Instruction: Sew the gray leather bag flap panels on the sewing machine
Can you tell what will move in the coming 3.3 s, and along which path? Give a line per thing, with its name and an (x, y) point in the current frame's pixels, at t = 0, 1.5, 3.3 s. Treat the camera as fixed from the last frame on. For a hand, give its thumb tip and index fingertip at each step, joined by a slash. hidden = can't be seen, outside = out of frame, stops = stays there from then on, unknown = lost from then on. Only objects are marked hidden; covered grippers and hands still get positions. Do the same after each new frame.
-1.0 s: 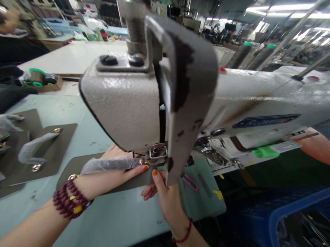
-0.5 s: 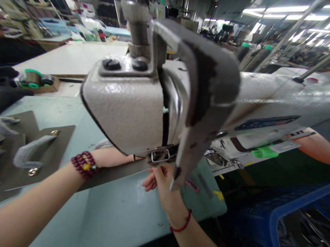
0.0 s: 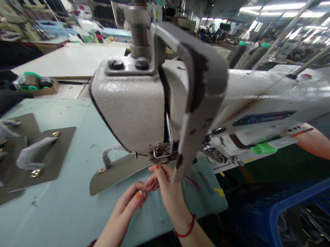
gray leather flap panel with wrapped handle: (129, 167) (126, 216) (150, 204)
right hand: (156, 163)/(148, 170) (164, 180)/(159, 191) (156, 170)/(166, 183)

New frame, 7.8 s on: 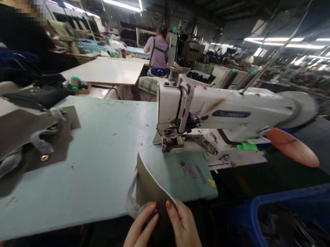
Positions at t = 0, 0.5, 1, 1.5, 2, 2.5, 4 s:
gray leather flap panel with wrapped handle: (152, 192) (147, 167) (140, 164) (150, 148) (155, 148) (157, 147) (157, 143)
left hand: (153, 233)/(155, 211) (150, 195)/(143, 180) unknown
right hand: (166, 203)/(157, 198) (163, 197)/(156, 187) (151, 180)/(146, 174) (155, 161)/(153, 178) (161, 147)/(160, 160) (162, 146)/(160, 157) (163, 147)/(158, 155)

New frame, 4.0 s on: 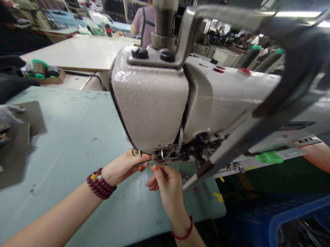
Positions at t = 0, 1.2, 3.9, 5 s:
gray leather flap panel with wrapped handle: (147, 159) (126, 155) (128, 162) (106, 176)
left hand: (153, 160)/(150, 159) (153, 161)/(158, 171) (138, 199)/(135, 182) (147, 168)/(145, 157)
right hand: (156, 164)/(149, 173) (164, 180)/(159, 189) (165, 177)/(161, 171) (160, 166)/(152, 179)

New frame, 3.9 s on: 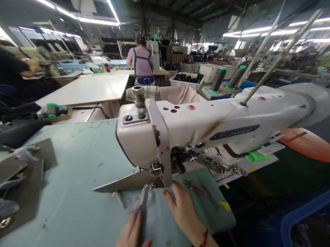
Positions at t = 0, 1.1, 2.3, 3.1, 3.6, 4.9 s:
gray leather flap panel with wrapped handle: (131, 183) (113, 197) (117, 194) (118, 193) (144, 180) (128, 188)
left hand: (145, 220)/(140, 201) (149, 185)/(147, 175) (150, 186)/(146, 180) unknown
right hand: (167, 192)/(163, 186) (159, 180)/(155, 195) (157, 187)/(151, 196) (157, 178)/(154, 191) (157, 174)/(154, 190) (158, 176)/(158, 188)

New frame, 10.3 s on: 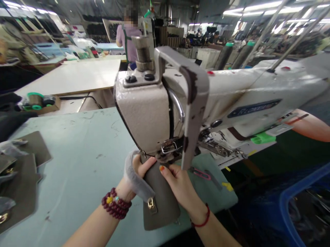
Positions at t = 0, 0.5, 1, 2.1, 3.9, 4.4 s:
gray leather flap panel with wrapped handle: (159, 191) (159, 190) (157, 188) (139, 181) (140, 175) (142, 174)
right hand: (162, 167)/(168, 180) (161, 166)/(167, 179) (165, 166)/(169, 179) (161, 161)/(154, 174) (156, 164)/(153, 175) (152, 168)/(151, 180)

